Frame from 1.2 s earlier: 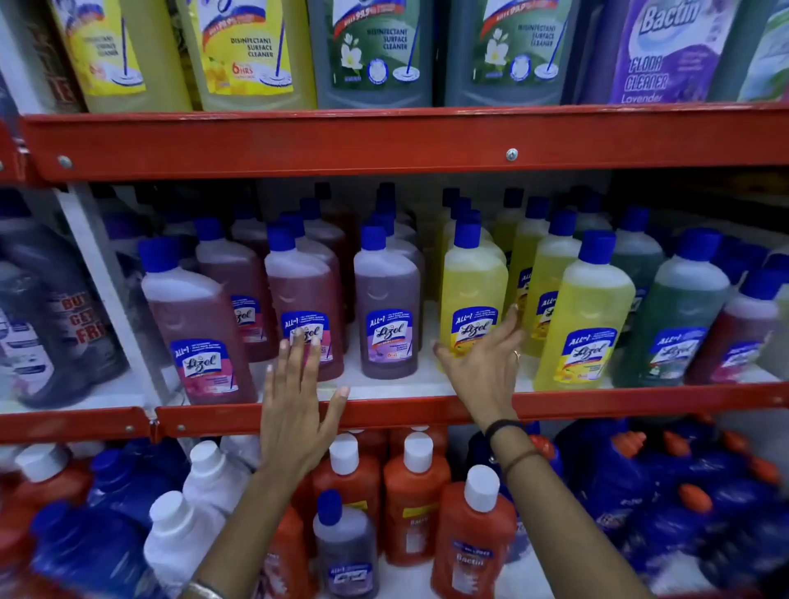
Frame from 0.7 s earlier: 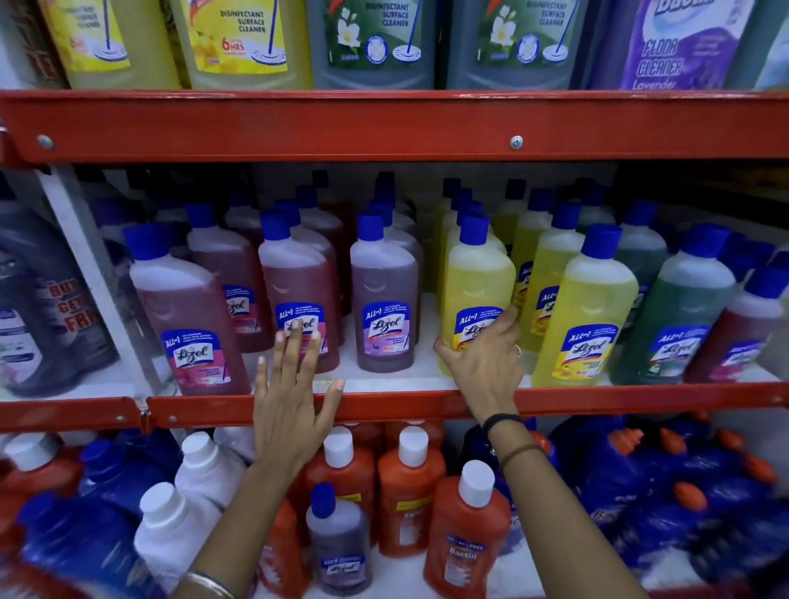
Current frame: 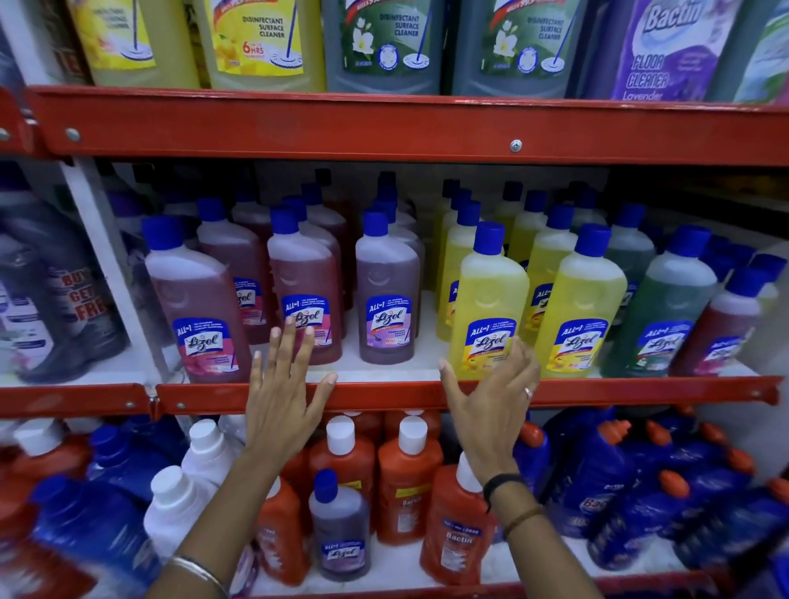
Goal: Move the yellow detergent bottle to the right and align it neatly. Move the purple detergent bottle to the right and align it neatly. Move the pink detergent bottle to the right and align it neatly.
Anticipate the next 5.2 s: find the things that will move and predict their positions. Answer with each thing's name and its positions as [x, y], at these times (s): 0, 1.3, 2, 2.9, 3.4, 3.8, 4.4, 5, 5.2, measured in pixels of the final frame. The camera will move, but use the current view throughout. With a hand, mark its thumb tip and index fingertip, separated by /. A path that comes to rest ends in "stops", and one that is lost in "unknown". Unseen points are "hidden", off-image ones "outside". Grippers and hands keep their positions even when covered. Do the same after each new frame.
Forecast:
purple Lizol detergent bottle: [387, 294] [397, 304] [393, 311] stops
pink Lizol detergent bottle: [304, 294] [304, 294] [305, 285] [304, 308] [294, 312] stops
left hand: [331, 374]/[309, 328] [312, 392]/[298, 345] [257, 420]/[246, 374] [259, 423]/[243, 372] [290, 381]/[267, 327] [292, 390]/[267, 329] [382, 386]/[367, 326] [375, 385]/[358, 326] [385, 378]/[379, 334]
right hand: [446, 360]/[514, 338] [360, 353]/[435, 319] [272, 323]/[345, 289] [263, 353]/[343, 309] [321, 339]/[308, 330] [327, 347]/[310, 341] [420, 351]/[430, 318] [446, 341]/[423, 324] [490, 347]/[461, 329]

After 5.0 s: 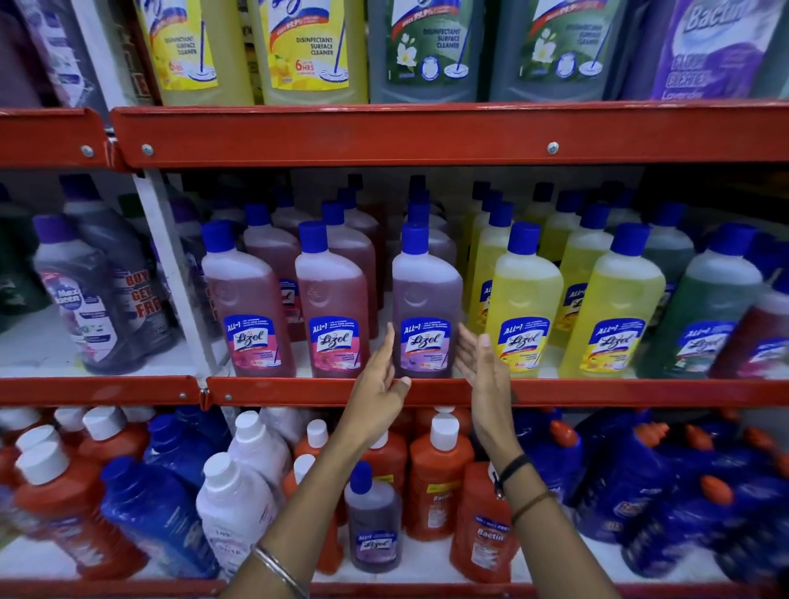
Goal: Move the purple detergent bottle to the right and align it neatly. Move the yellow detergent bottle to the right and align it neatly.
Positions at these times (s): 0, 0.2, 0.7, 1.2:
left hand: [409, 381]/[393, 324] [420, 374]/[414, 331] [512, 385]/[497, 316] [496, 384]/[479, 323]
right hand: [480, 338]/[456, 322] [525, 344]/[494, 327] [582, 335]/[550, 315] [605, 338]/[552, 326]

